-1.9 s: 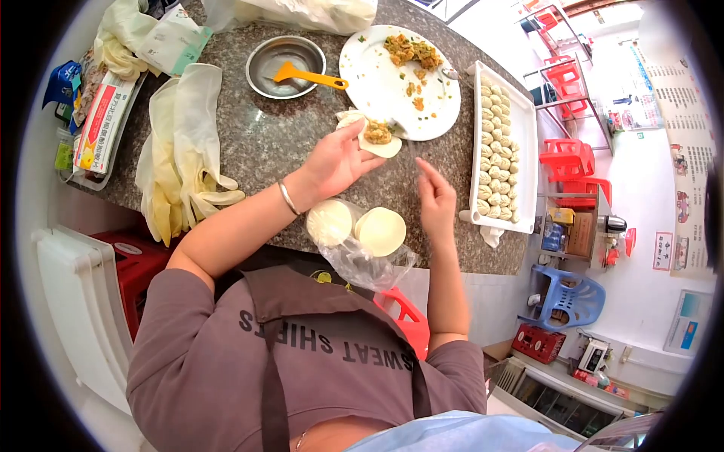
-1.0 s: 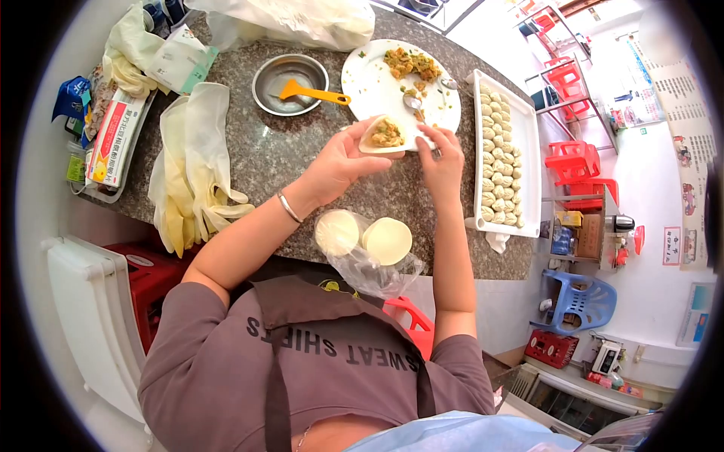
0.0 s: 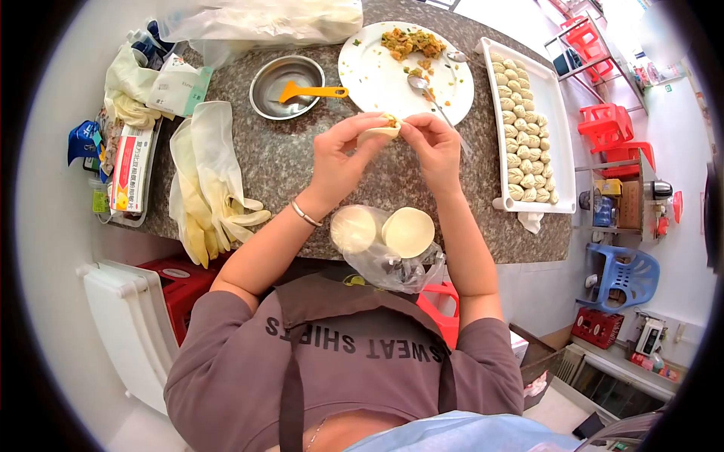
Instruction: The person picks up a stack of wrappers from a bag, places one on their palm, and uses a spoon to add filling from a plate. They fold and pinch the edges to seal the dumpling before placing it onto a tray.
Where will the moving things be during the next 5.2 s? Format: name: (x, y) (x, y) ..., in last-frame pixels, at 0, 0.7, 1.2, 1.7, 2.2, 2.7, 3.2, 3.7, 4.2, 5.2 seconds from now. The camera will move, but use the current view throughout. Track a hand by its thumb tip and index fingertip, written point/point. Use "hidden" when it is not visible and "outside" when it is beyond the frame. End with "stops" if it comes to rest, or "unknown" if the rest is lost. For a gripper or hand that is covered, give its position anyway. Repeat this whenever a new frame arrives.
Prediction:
dumpling wrapper with filling: (384, 128) (390, 131) (395, 135) (395, 136) (391, 136) (394, 140) (387, 139) (397, 144) stops
left hand: (383, 140)/(387, 121) (383, 140)/(386, 128) (386, 142)/(388, 131) (383, 138)/(384, 128) (383, 139)/(382, 126) (386, 143)/(388, 136) (387, 140)/(387, 132) (386, 145)/(391, 136) (386, 142)/(388, 132) (385, 143)/(386, 138)

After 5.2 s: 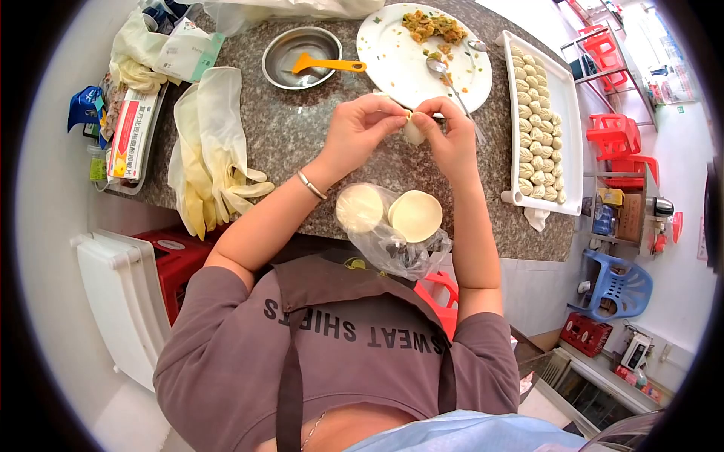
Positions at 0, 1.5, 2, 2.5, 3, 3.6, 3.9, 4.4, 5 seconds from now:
long metal spoon: (454, 90) (454, 90) (454, 90) (454, 90) (454, 90) (458, 73) (465, 62) (471, 105) (449, 113)
dumpling wrapper with filling: (412, 128) (411, 121) (414, 133) (558, 107) hidden hidden hidden hidden hidden
dumpling wrapper with filling: hidden hidden hidden (422, 219) (419, 218) (421, 228) (416, 158) (409, 143) (403, 126)
left hand: (401, 121)/(403, 117) (394, 112)/(412, 109) (403, 121)/(413, 110) (417, 212)/(427, 197) (415, 205)/(421, 198) (431, 212)/(432, 209) (412, 140)/(418, 135) (402, 132)/(416, 127) (387, 110)/(409, 105)
right hand: (416, 115)/(418, 114) (431, 104)/(426, 102) (408, 151)/(411, 121) (563, 96)/(563, 98) (559, 97)/(558, 95) (473, 93)/(472, 80) (475, 75)/(472, 66) (489, 133)/(485, 122) (467, 137)/(462, 125)

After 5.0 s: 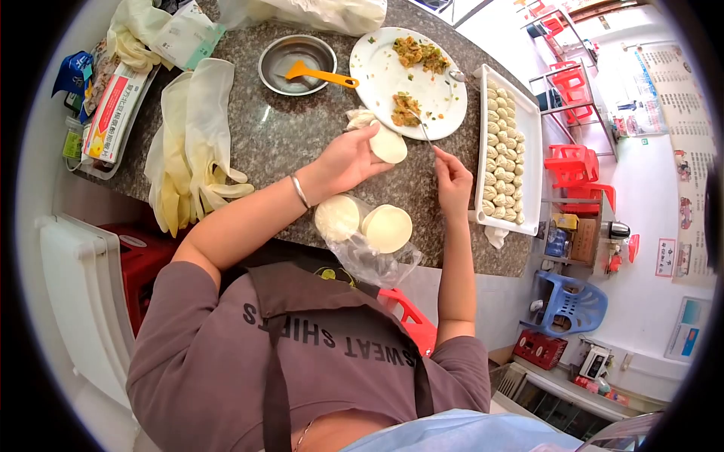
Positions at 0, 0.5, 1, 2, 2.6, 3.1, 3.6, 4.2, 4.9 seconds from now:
long metal spoon: (427, 136) (405, 151) (434, 128) (422, 131) (434, 113) stops
dumpling wrapper with filling: (387, 144) (389, 136) (381, 143) (370, 118) (381, 107) (385, 117) (397, 123) (396, 131) (397, 133)
left hand: (375, 127)/(393, 125) (373, 113)/(396, 111) (370, 115)/(386, 119) (360, 98)/(374, 99) (380, 116)/(384, 90) (389, 126)/(389, 105) (388, 129)/(393, 120) (388, 134)/(393, 127) (387, 136)/(391, 130)
right hand: (440, 159)/(437, 148) (420, 183)/(417, 170) (443, 153)/(439, 141) (434, 162)/(431, 150) (402, 111)/(397, 105) (404, 119)/(401, 115) (406, 125)/(404, 126) (404, 129)/(405, 126) (402, 130)/(403, 129)

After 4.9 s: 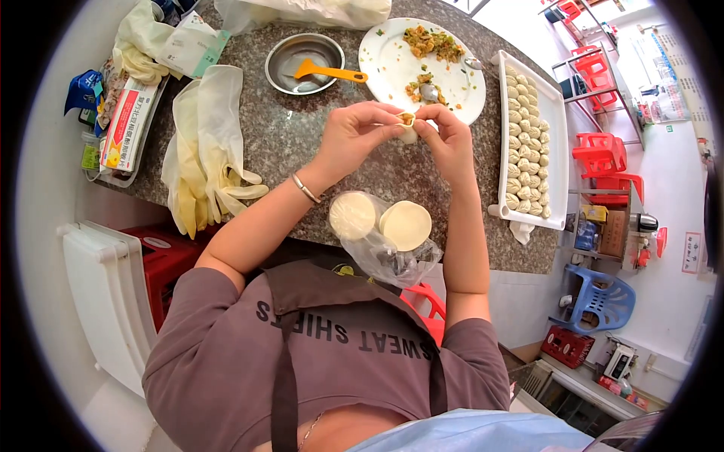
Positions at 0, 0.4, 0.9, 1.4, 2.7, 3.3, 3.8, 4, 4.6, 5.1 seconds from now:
dumpling wrapper with filling: (407, 127) (406, 123) (403, 127) (408, 129) (406, 133) (401, 136) (398, 134) (395, 135) (408, 132) (467, 117)
left hand: (397, 130)/(401, 123) (394, 121)/(392, 112) (394, 126)/(394, 117) (394, 126)/(399, 117) (397, 125)/(398, 118) (394, 128)/(398, 120) (391, 120)/(396, 119) (393, 123)/(396, 119) (390, 120)/(410, 122) (416, 147)/(424, 135)
right hand: (414, 123)/(414, 121) (417, 118)/(419, 117) (414, 120)/(416, 119) (421, 117)/(423, 118) (412, 122)/(415, 122) (405, 125)/(408, 125) (406, 120)/(410, 122) (403, 122)/(408, 124) (425, 120)/(423, 116) (457, 129)/(463, 106)

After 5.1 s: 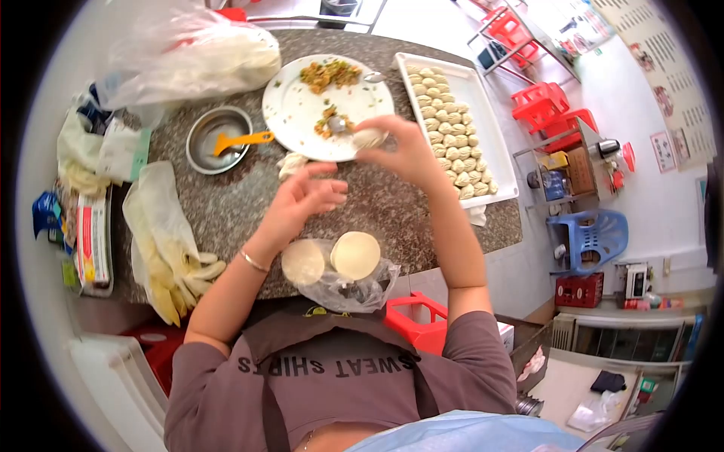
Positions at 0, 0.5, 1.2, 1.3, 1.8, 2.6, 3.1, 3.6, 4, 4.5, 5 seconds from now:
long metal spoon: (352, 134) (352, 134) (352, 134) (352, 134) (359, 137) (336, 169) (337, 169) (340, 158) (350, 131) (334, 146) (366, 145)
dumpling wrapper with filling: (369, 138) (462, 98) hidden hidden hidden hidden hidden hidden hidden hidden hidden
dumpling wrapper with filling: hidden (358, 255) (338, 206) (325, 185) (317, 188) (315, 170) (307, 170) (311, 169) (312, 174) (311, 171) (318, 179)
left hand: (328, 186)/(335, 170) (350, 245)/(351, 235) (323, 188)/(330, 186) (306, 175)/(319, 168) (308, 181)/(319, 172) (291, 166)/(308, 154) (285, 163)/(303, 151) (289, 164)/(307, 154) (287, 164)/(307, 153) (288, 164)/(306, 152) (293, 166)/(315, 159)
right hand: (363, 154)/(362, 130) (460, 83)/(467, 91) (451, 82)/(451, 81) (400, 117)/(402, 105) (383, 155)/(376, 144) (370, 190)/(360, 175) (367, 191)/(356, 175) (367, 180)/(357, 165) (372, 146)/(364, 136) (360, 168)/(352, 154) (385, 168)/(378, 154)

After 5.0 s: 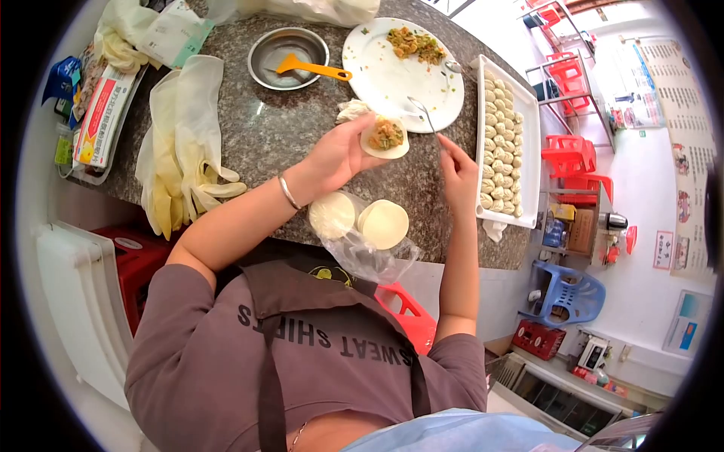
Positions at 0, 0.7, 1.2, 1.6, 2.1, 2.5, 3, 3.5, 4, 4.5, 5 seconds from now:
long metal spoon: (431, 124) (429, 98) stops
dumpling wrapper with filling: (385, 137) (380, 111) (390, 123) (392, 123) (394, 129) (395, 131) (394, 133) stops
left hand: (367, 114)/(387, 116) (381, 123)/(387, 93) (391, 134)/(393, 113) (387, 129)/(388, 124) (388, 140)/(393, 130) (386, 137)/(389, 126) (385, 135)/(386, 124) (385, 139)/(387, 130) stops
right hand: (443, 153)/(441, 137) (401, 125)/(398, 115) (408, 126)/(404, 120) (407, 130)/(405, 123) (407, 133)/(405, 129) (409, 134)/(410, 129) (405, 135)/(408, 130) (405, 136)/(408, 133) (406, 136)/(408, 133) (409, 134)/(410, 131) (403, 135)/(406, 132)

